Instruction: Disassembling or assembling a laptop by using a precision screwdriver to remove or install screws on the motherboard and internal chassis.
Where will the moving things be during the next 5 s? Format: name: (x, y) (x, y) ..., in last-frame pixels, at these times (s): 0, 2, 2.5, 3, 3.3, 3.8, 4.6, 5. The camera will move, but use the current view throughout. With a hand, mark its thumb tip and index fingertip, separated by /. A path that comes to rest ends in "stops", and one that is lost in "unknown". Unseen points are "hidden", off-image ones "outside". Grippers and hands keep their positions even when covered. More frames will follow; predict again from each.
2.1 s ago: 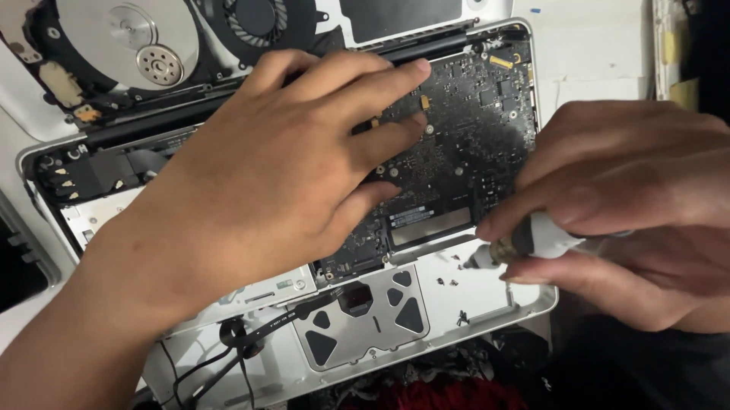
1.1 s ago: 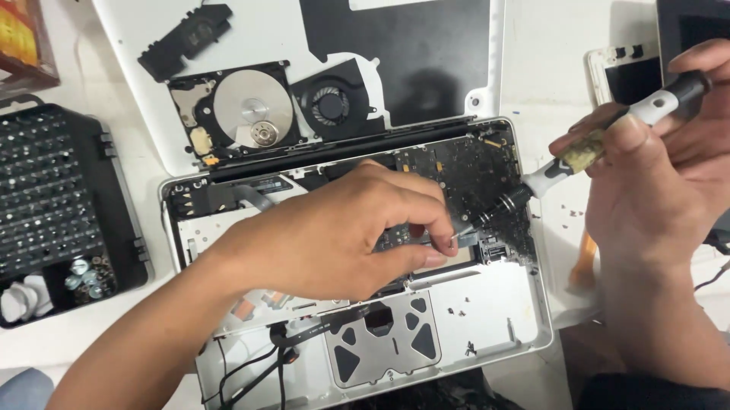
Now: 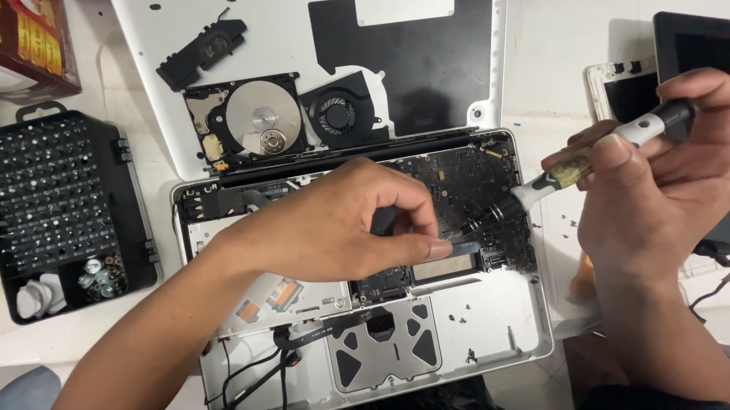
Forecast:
grey and black precision screwdriver: (573, 170) hidden hidden outside outside outside (577, 394) (573, 393)
tiny dark screw: (447, 238) hidden (433, 257) hidden hidden hidden hidden hidden
left hand: (445, 256)/(423, 264) (428, 236)/(434, 229) (429, 253)/(451, 251) (419, 339)/(432, 347) (403, 347)/(451, 334) (394, 336)/(442, 328) (405, 350)/(443, 333) (415, 352)/(452, 333)

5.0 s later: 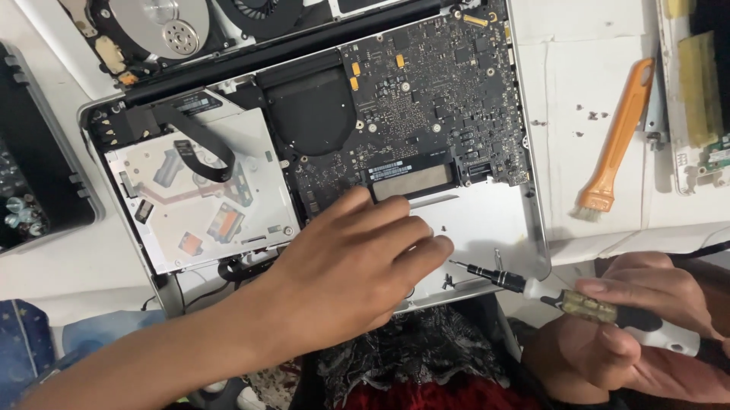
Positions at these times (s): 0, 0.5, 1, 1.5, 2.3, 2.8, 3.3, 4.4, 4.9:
grey and black precision screwdriver: (589, 309) (581, 303) (572, 297) (572, 294) (614, 291) (607, 300) (606, 307) (534, 263) (600, 266)
left hand: (398, 270)/(437, 248) (410, 256)/(440, 243) (413, 239)/(440, 231) (417, 243)/(440, 236) (437, 250)/(440, 249) (428, 256)/(423, 263) (438, 252)/(415, 270) (278, 245)/(297, 218) (274, 236)/(269, 237)
right hand: (608, 316)/(587, 303) (615, 317)/(706, 346) (595, 322)/(724, 345) (594, 321)/(626, 297) (667, 309)/(647, 311) (657, 318)/(635, 300) (644, 284)/(628, 276) (550, 283)/(530, 261) (594, 293)/(587, 263)

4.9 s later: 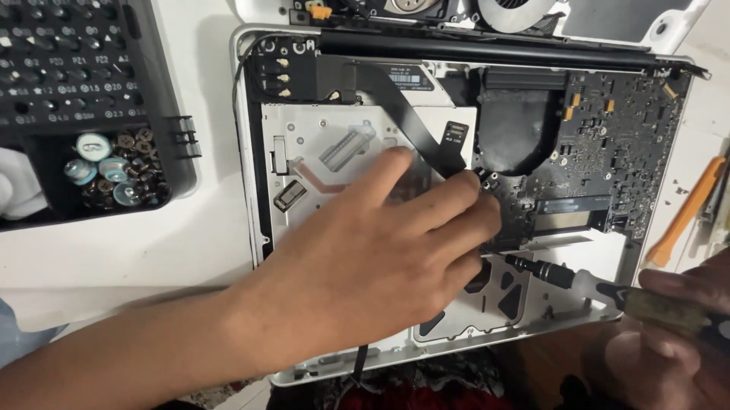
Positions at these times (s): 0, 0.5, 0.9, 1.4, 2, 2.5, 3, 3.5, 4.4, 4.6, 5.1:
grey and black precision screwdriver: (664, 310) (664, 305) (656, 306) (624, 317) (607, 299) (591, 301) (582, 288) (585, 286) (587, 279) (592, 276) (586, 300)
left hand: (437, 248)/(430, 248) (424, 260)/(434, 249) (419, 264)/(430, 247) (401, 257)/(423, 259) (391, 260)/(429, 261) (410, 261)/(445, 244) (416, 248)/(437, 240) (422, 252)/(440, 240) (419, 260)/(441, 240) (423, 256)/(439, 241) (438, 274)/(452, 238)
right hand: (648, 329)/(657, 306) (672, 313)/(643, 316) (631, 319)/(629, 336) (627, 302)/(643, 307) (604, 346)/(608, 270) (592, 321)/(606, 269) (615, 311)/(622, 268) (584, 304)/(618, 254) (580, 310)/(559, 254) (595, 317)/(549, 252) (541, 306)/(563, 275)

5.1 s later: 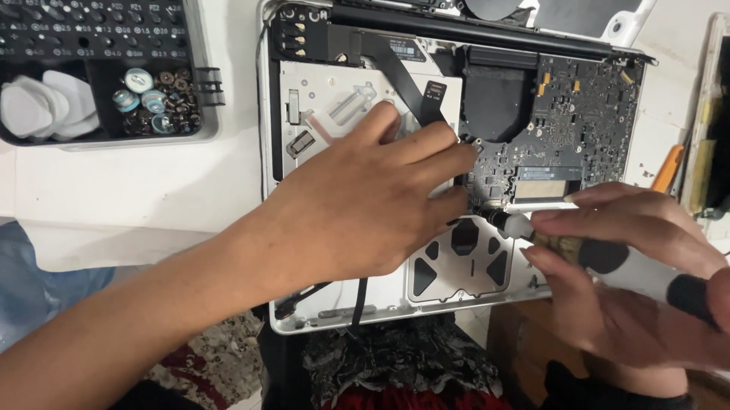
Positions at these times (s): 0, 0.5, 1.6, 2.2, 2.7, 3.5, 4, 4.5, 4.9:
grey and black precision screwdriver: (561, 244) (587, 247) hidden outside (640, 70) (619, 76) (615, 71) (599, 72) (570, 88)
black laptop cooling fan: (495, 6) (495, 6) outside outside (510, 103) (501, 107) stops
left hand: (435, 241)/(447, 210) (443, 236)/(458, 202) (505, 11)/outside outside (558, 71)/(561, 60) (507, 64)/(524, 59) (483, 43)/(460, 82) (417, 27)/(438, 60) (420, 43)/(438, 68)
right hand: (524, 254)/(542, 224) (532, 241)/outside outside outside (573, 91)/(590, 34) (562, 93)/(566, 48) (562, 92)/(568, 44) (552, 94)/(558, 48) (530, 118)/(539, 57)

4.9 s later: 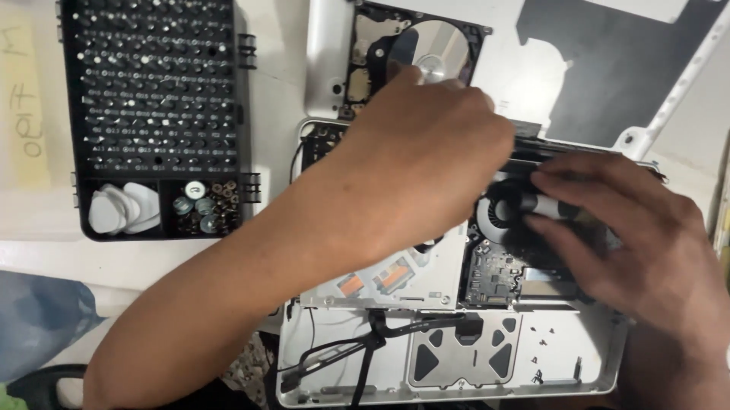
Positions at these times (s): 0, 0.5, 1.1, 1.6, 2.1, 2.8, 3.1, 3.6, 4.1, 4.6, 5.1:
grey and black precision screwdriver: (568, 212) (558, 207) (558, 213) (553, 217) (541, 222) (537, 238) (539, 236) (545, 282) (536, 274) (708, 254) (724, 361)
black laptop cooling fan: (505, 212) (511, 219) (510, 226) (506, 227) (499, 217) (497, 209) (494, 211) (504, 243) (505, 236) (530, 202) (532, 194)
left hand: (431, 162)/(445, 186) (467, 186)/(487, 182) (480, 175)/(483, 174) (475, 172)/(476, 165) (450, 155)/(461, 157) (446, 151)/(462, 156) (446, 158)/(460, 164) (474, 194)/(483, 212) (477, 202)/(474, 210) (511, 238)/(546, 179) (522, 231)/(525, 187)
right hand: (531, 231)/(540, 181) (511, 244)/(539, 171) (499, 255)/(535, 169) (508, 257)/(534, 186) (501, 249)/(525, 200) (504, 243)/(513, 203) (506, 252)/(510, 204) (522, 285)/(518, 248) (515, 278)/(513, 242) (675, 264)/(678, 214) unknown

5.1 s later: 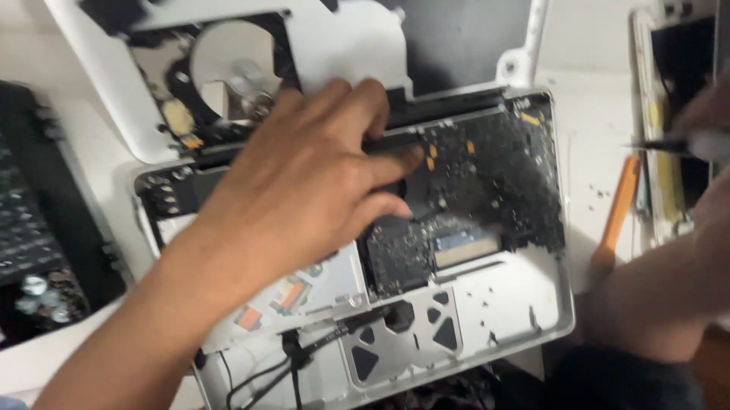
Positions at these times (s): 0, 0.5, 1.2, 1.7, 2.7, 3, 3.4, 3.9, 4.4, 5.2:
grey and black precision screwdriver: (676, 281) (723, 340) (614, 396) (627, 391) (643, 292) (629, 309) (609, 305) (607, 268) (616, 220) (549, 200)
black laptop cooling fan: (404, 182) (409, 186) (401, 185) (409, 195) (419, 161) (419, 161) hidden hidden hidden hidden
tiny dark screw: hidden hidden (491, 329) (493, 315) (460, 259) (454, 251) hidden hidden hidden hidden
left hand: (412, 221)/(408, 170) (411, 226)/(414, 188) (382, 200)/(382, 178) (400, 226)/(404, 198) (457, 288)/(433, 278) (453, 271)/(431, 265) (439, 261)/(420, 256) (439, 239)/(421, 243) (446, 222)/(429, 207) (408, 239)/(417, 224)

